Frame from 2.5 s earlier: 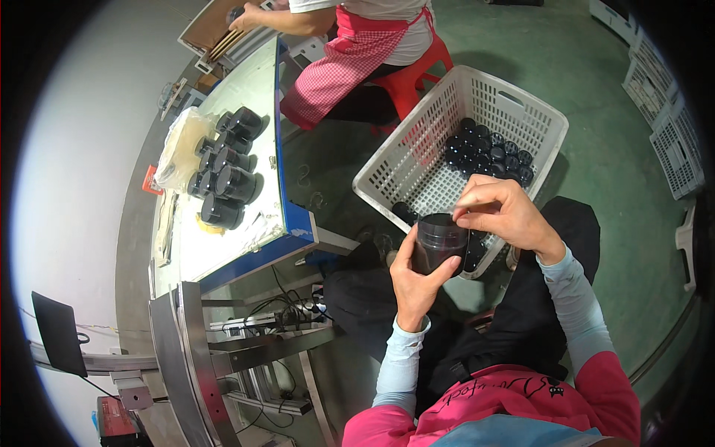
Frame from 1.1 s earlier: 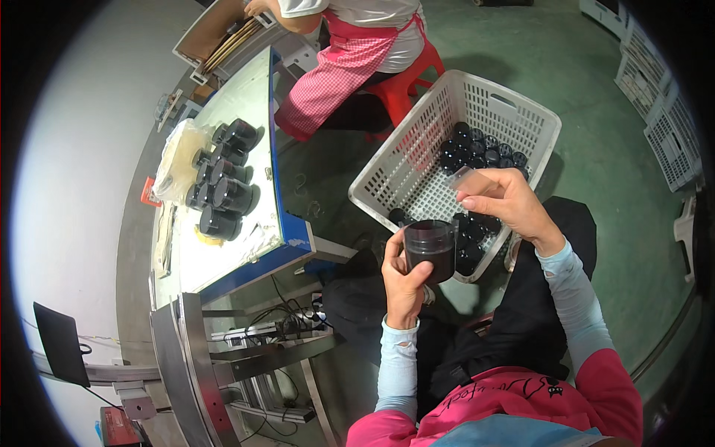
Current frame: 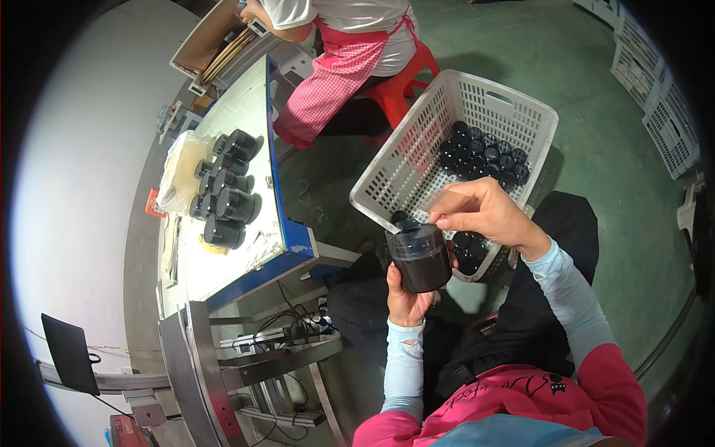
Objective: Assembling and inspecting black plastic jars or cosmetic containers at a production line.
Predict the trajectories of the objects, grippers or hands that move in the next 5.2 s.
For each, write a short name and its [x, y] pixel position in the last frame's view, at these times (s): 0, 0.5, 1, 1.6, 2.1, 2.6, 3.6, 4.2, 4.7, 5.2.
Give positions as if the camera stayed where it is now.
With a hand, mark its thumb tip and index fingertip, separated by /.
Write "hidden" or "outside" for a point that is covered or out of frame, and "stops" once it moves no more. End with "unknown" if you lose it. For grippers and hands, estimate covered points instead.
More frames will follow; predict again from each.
black plastic jar: [420, 258] [430, 249] [429, 251] [422, 247] [269, 169] [240, 164] [245, 160] [244, 145] [243, 137] [238, 132]
stack of clear shrink bands: [450, 203] [448, 206] [447, 207] [451, 185] [521, 131] [512, 150] [512, 155] [514, 160] [512, 167] [509, 171]
left hand: [382, 267]/[428, 232] [419, 263]/[427, 234] [419, 263]/[427, 234] [415, 258]/[422, 230] [289, 168]/[275, 163] [261, 156]/[247, 163] [267, 165]/[258, 167] [266, 153]/[257, 155] [275, 140]/[260, 136] [275, 128]/[252, 129]
right hand: [442, 224]/[435, 219] [444, 225]/[437, 218] [444, 227]/[438, 218] [457, 201]/[449, 192] [517, 142]/[512, 146] [509, 160]/[506, 165] [509, 164]/[507, 170] [510, 171]/[508, 174] [510, 178]/[509, 181] [508, 184]/[507, 184]

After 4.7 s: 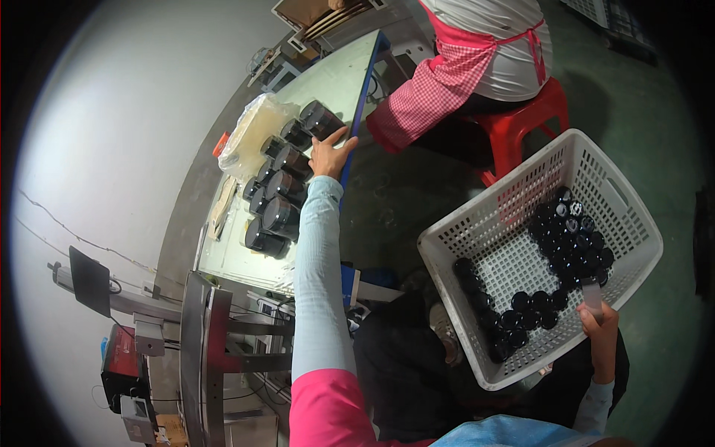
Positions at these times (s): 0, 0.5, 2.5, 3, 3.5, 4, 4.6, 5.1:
black plastic jar: [323, 123] [320, 114] [313, 108] stops
black plastic jar: hidden hidden [543, 305] [478, 375] [464, 401] [453, 406] [461, 411] [456, 405]
stack of clear shrink bands: [592, 298] [587, 300] [590, 278] [545, 352] [562, 364] [539, 368] [512, 375] [523, 372]
left hand: [357, 141]/[342, 129] [362, 125]/[337, 114] [534, 320]/[539, 283] [459, 391]/[486, 342] [441, 419]/[480, 363] [426, 435]/[473, 372] [443, 444]/[475, 378] [445, 438]/[467, 374]
right hand: [582, 311]/[581, 311] [577, 314]/[577, 312] [583, 294]/[576, 297] [534, 375]/[525, 367] [537, 382]/[538, 371] [511, 383]/[518, 380] [500, 390]/[498, 383] [506, 391]/[508, 384]

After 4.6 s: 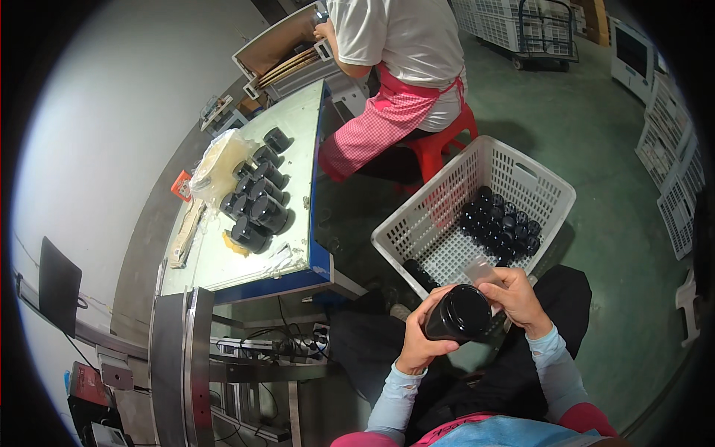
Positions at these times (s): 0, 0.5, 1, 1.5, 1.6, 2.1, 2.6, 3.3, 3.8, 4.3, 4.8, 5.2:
black plastic jar: [458, 314] [452, 310] [450, 306] [447, 298] [447, 299] [434, 289] [432, 295] [431, 292] [432, 294] [425, 291] stops
stack of clear shrink bands: [483, 274] [490, 265] [489, 261] [488, 260] [494, 262] [463, 288] [457, 273] [448, 280] [452, 264] [452, 276] [448, 281] [444, 283]
left hand: [459, 347]/[456, 289] [458, 342]/[449, 285] [458, 336]/[447, 281] [453, 326]/[438, 273] [458, 325]/[436, 273] [445, 309]/[421, 264] [441, 310]/[416, 264] [447, 309]/[415, 267] [450, 307]/[416, 268] [431, 302]/[408, 267] [416, 297]/[414, 263] [413, 297]/[416, 267]
right hand: [480, 288]/[475, 287] [484, 285]/[483, 282] [480, 285]/[478, 270] [483, 265]/[483, 260] [483, 265]/[482, 260] [465, 284]/[457, 277] [462, 266]/[463, 269] [450, 282]/[447, 280] [450, 282]/[446, 280] [457, 278]/[451, 273] [453, 275]/[447, 273] [449, 276]/[444, 272]

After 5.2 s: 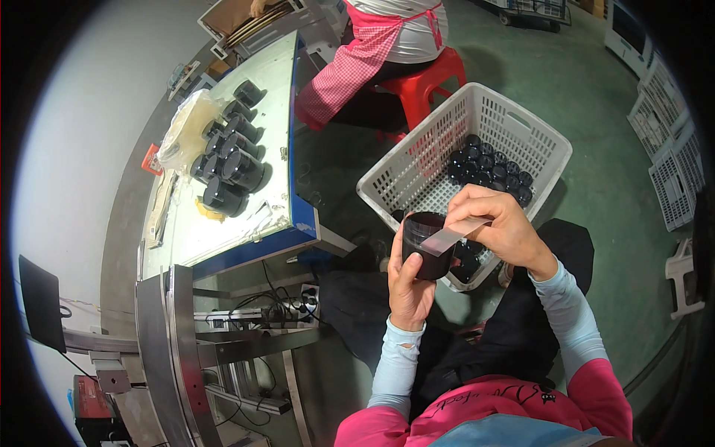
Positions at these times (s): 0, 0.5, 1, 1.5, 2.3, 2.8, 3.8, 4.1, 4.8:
black plastic jar: [428, 246] [415, 244] [421, 242] [422, 242] [419, 234] [421, 235] [303, 136] [273, 113] [263, 110]
stack of clear shrink bands: [450, 235] [474, 203] [448, 215] [446, 215] [446, 219] [446, 217] [535, 148] [535, 152] [532, 156]
left hand: [415, 252]/[414, 217] [382, 248]/[418, 214] [384, 243]/[419, 214] [385, 244]/[420, 214] [420, 244]/[395, 214] [426, 245]/[396, 214] [301, 138]/[304, 129] [289, 108]/[275, 110] [276, 114]/[255, 124]
right hand: [455, 228]/[449, 222] [464, 209]/[453, 189] [451, 210]/[443, 203] [450, 207]/[445, 205] [455, 217]/[444, 204] [455, 215]/[445, 205] [521, 162]/[515, 164] [522, 163]/[518, 165] [519, 169]/[516, 171]

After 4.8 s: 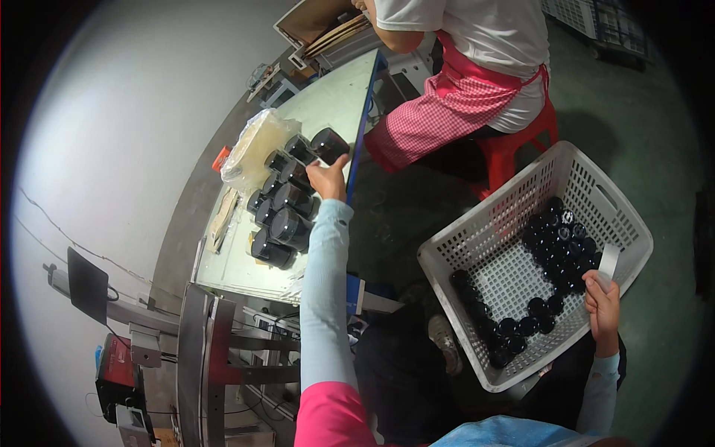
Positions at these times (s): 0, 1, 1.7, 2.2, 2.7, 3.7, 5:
black plastic jar: [330, 146] [332, 112] stops
black plastic jar: hidden [555, 281] [532, 306] [543, 278] [487, 363] [487, 399] [465, 392]
stack of clear shrink bands: [608, 265] [615, 271] [635, 294] [602, 275] [565, 315] [538, 338] [483, 379]
left hand: [343, 155]/[320, 161] [354, 143]/[344, 121] [520, 317]/[539, 307] [538, 299]/[536, 268] [472, 366]/[487, 328] [484, 423]/[499, 365] [450, 389]/[477, 354]
right hand: [590, 278]/[586, 279] [613, 277]/[599, 271] [622, 295]/[614, 308] [599, 284]/[586, 286] [544, 333]/[544, 329] [525, 364]/[525, 356] [478, 386]/[475, 380]

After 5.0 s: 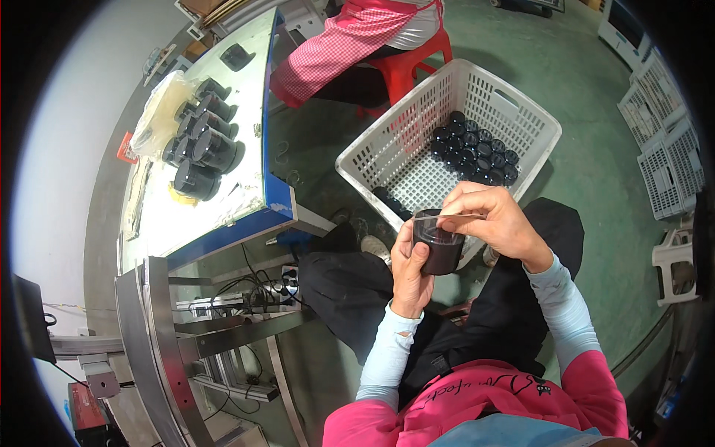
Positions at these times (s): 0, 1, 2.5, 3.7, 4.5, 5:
black plastic jar: [438, 241] [431, 242] [421, 232] [419, 229] [414, 230] [414, 224]
stack of clear shrink bands: [449, 217] [430, 220] [467, 160] [431, 215] [441, 197] [467, 156]
left hand: [421, 243]/[429, 215] [396, 234]/[429, 217] [414, 250]/[417, 212] [439, 244]/[393, 210] [434, 243]/[386, 208] [423, 241]/[391, 205]
right hand: [448, 227]/[442, 221] [440, 222]/[435, 215] [458, 191]/[450, 190] [441, 206]/[439, 202] [447, 195]/[442, 189] [461, 181]/[453, 177]

